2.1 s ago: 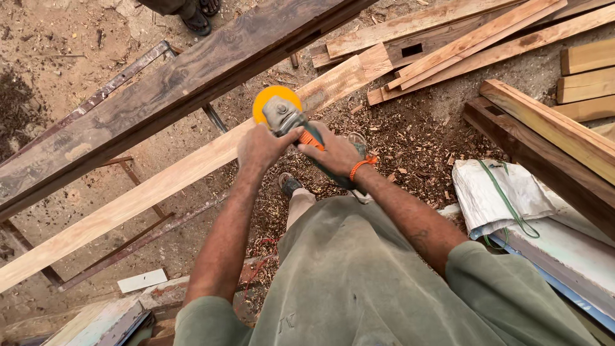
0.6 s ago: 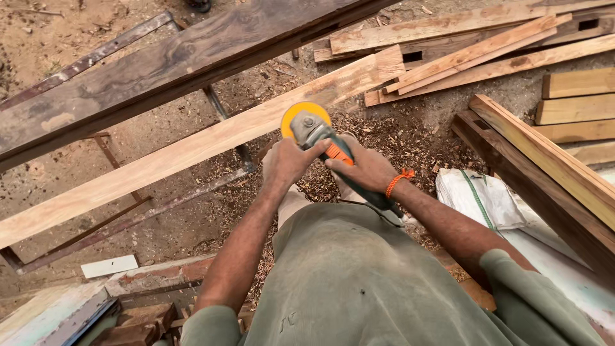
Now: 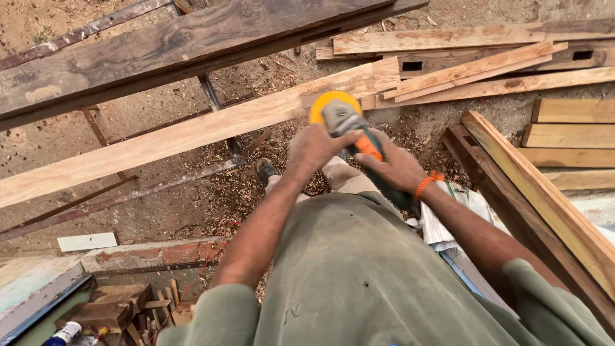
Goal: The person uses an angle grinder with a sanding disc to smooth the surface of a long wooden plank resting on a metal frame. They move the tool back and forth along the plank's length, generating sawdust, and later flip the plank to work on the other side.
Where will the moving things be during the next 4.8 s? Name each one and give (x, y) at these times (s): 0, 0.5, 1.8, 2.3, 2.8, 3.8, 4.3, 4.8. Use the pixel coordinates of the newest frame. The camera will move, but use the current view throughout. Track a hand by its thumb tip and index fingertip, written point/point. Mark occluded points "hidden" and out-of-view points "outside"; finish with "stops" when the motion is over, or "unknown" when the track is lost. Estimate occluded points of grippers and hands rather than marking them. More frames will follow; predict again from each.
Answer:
angle grinder with yellow sanding disc: (362, 141) (385, 140) (291, 152) (332, 154) (335, 148) (348, 110) (385, 114) (295, 140)
left hand: (355, 137)/(329, 149) (370, 133)/(340, 143) (295, 152)/(270, 159) (336, 151)/(312, 161) (339, 142)/(311, 153) (354, 106)/(325, 107) (386, 110)/(354, 110) (298, 140)/(274, 146)
right hand: (356, 158)/(366, 129) (372, 154)/(383, 122) (295, 169)/(303, 138) (336, 168)/(349, 139) (341, 159)/(354, 132) (346, 122)/(355, 105) (377, 125)/(387, 108) (299, 155)/(310, 130)

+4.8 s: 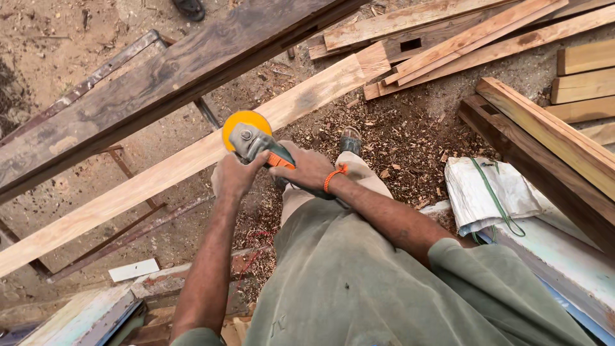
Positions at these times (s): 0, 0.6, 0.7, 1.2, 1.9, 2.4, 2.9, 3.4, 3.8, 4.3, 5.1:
angle grinder with yellow sanding disc: (274, 154) (267, 162) (246, 182) (340, 155) (350, 114) (301, 143) (364, 120) (255, 165) (243, 175) (345, 135) (340, 153)
left hand: (275, 153)/(257, 163) (266, 163)/(249, 170) (242, 179)/(234, 191) (335, 153)/(315, 163) (354, 109)/(326, 115) (296, 142)/(280, 149) (365, 120)/(334, 121) (247, 166)/(239, 173) (231, 175)/(223, 184) (339, 133)/(309, 140) (340, 149)/(310, 157)
right hand: (279, 168)/(287, 141) (271, 177)/(277, 147) (253, 196)/(256, 164) (335, 173)/(345, 140) (348, 125)/(356, 104) (300, 158)/(307, 128) (360, 132)/(369, 111) (251, 182)/(262, 151) (258, 194)/(259, 164) (354, 155)/(354, 136) (357, 173)/(357, 153)

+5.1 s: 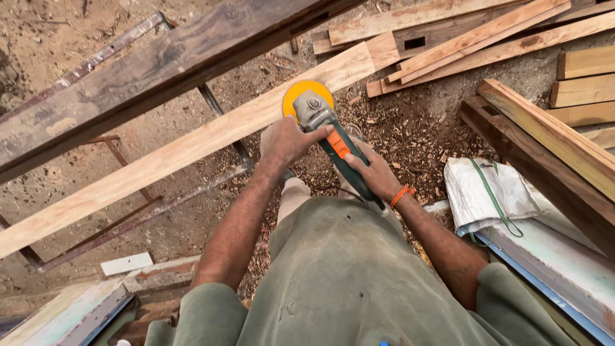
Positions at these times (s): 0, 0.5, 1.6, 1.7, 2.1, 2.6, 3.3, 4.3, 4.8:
angle grinder with yellow sanding disc: (333, 139) (347, 144) (374, 100) (370, 99) (292, 133) (242, 147) (367, 92) (360, 98) (339, 88)
left hand: (334, 135)/(302, 143) (346, 134)/(314, 139) (374, 91)/(340, 96) (371, 91)/(338, 95) (286, 129)/(263, 136) (237, 148)/(223, 154) (370, 93)/(340, 95) (357, 96)/(328, 102) (339, 85)/(307, 90)
right hand: (350, 160)/(351, 140) (360, 158)/(360, 138) (383, 118)/(381, 103) (380, 119)/(379, 104) (303, 151)/(307, 129) (235, 162)/(251, 136) (357, 101)/(378, 88) (349, 108)/(366, 87) (329, 98)/(349, 81)

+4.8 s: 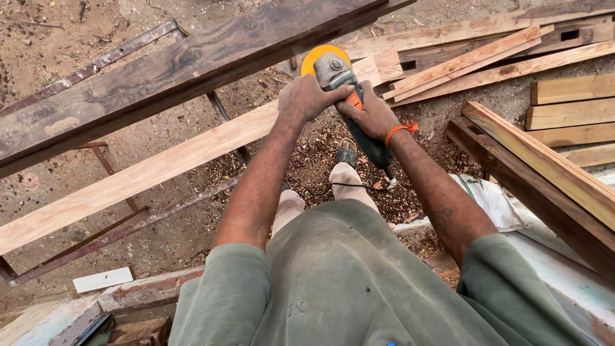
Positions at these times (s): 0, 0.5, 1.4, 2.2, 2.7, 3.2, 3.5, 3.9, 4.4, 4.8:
angle grinder with yellow sanding disc: (350, 100) (271, 145) (303, 157) (184, 206) (368, 141) (255, 177) (187, 191) (307, 148) (389, 191) (358, 214)
long pale wooden plank: (163, 165) (163, 165) (163, 165) (163, 165) (163, 165) (163, 165) (163, 165) (163, 165) (163, 165) (198, 144)
left hand: (352, 96)/(319, 101) (267, 141)/(253, 152) (299, 158)/(277, 158) (175, 206)/(175, 213) (368, 138)/(337, 139) (248, 177)/(231, 182) (180, 192)/(172, 199) (304, 147)/(280, 150) (389, 184)/(357, 174) (170, 190)/(140, 171)
right hand: (340, 108)/(359, 95) (268, 156)/(285, 135) (297, 163)/(312, 144) (182, 225)/(186, 191) (363, 147)/(372, 128) (249, 187)/(260, 160) (183, 199)/(197, 175) (309, 152)/(315, 136) (394, 194)/(374, 188) (358, 225)/(353, 211)

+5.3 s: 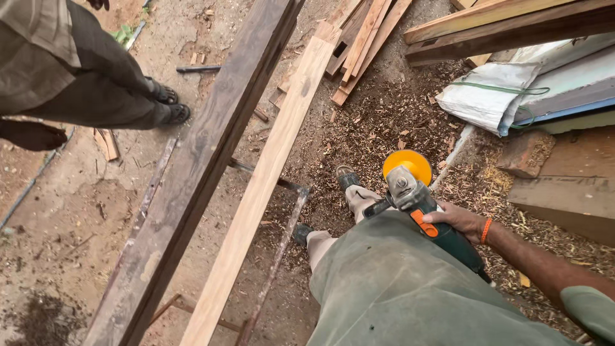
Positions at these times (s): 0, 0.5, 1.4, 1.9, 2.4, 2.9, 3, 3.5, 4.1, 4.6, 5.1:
angle grinder with yellow sanding disc: (423, 211) (414, 196) (404, 189) (412, 199) (401, 186) (377, 189) (364, 199) (322, 278) (327, 272) (333, 271) (333, 274)
long pale wooden plank: (240, 235) (257, 167) (269, 154) (285, 102) (265, 44) (227, 114) (227, 114) (227, 114) hidden hidden hidden
long dark wooden plank with mortise: (192, 187) (192, 187) (192, 187) (192, 187) (192, 187) (192, 187) (192, 187) (138, 231) (138, 229) (151, 230) (189, 268)
left hand: (225, 289)/(199, 283) (246, 241)/(224, 229) (244, 266)/(204, 250) (277, 168)/(251, 146) (267, 193)/(252, 182) (195, 292)/(188, 290) (153, 304)/(141, 304) (129, 275)/(91, 263) (132, 268)/(85, 258) (145, 275)/(95, 267) (212, 311)/(172, 300)
right hand: (425, 218)/(417, 214) (418, 199)/(410, 202) (403, 191)/(399, 192) (414, 203)/(408, 201) (405, 189)/(400, 194) (380, 197)/(374, 200) (367, 208)/(363, 210) (320, 295)/(320, 269) (324, 286)/(326, 265) (331, 287)/(333, 269) (337, 293)/(334, 274)

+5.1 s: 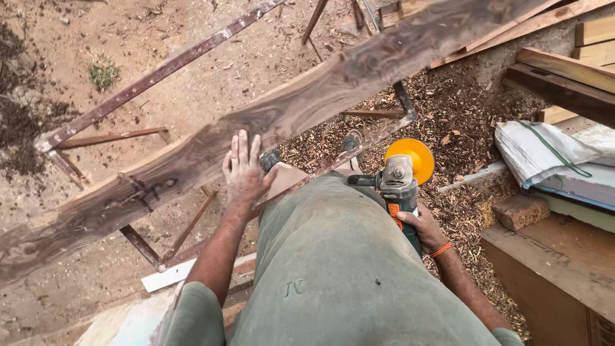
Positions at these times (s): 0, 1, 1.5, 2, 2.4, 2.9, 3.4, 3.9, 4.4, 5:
angle grinder with yellow sanding disc: (401, 200) (413, 151) (248, 178) (288, 142) (380, 123) (217, 197) (345, 124) (486, 76) (303, 142) (540, 53)
long dark wooden plank with mortise: (259, 122) (249, 136) stops
left hand: (279, 166)/(257, 133) (411, 160)/(376, 162) (246, 176)/(227, 192) (285, 138)/(262, 152) (382, 117)/(347, 120) (208, 195)/(200, 214) (339, 116)/(309, 135) (502, 65)/(452, 72) (296, 140)/(274, 152) (545, 40)/(497, 49)
right hand: (400, 214)/(395, 202) (415, 166)/(415, 135) (250, 189)/(252, 157) (285, 152)/(292, 125) (374, 127)/(376, 113) (232, 212)/(222, 177) (366, 142)/(358, 117) (498, 95)/(483, 83) (332, 151)/(319, 130) (555, 73)/(543, 58)

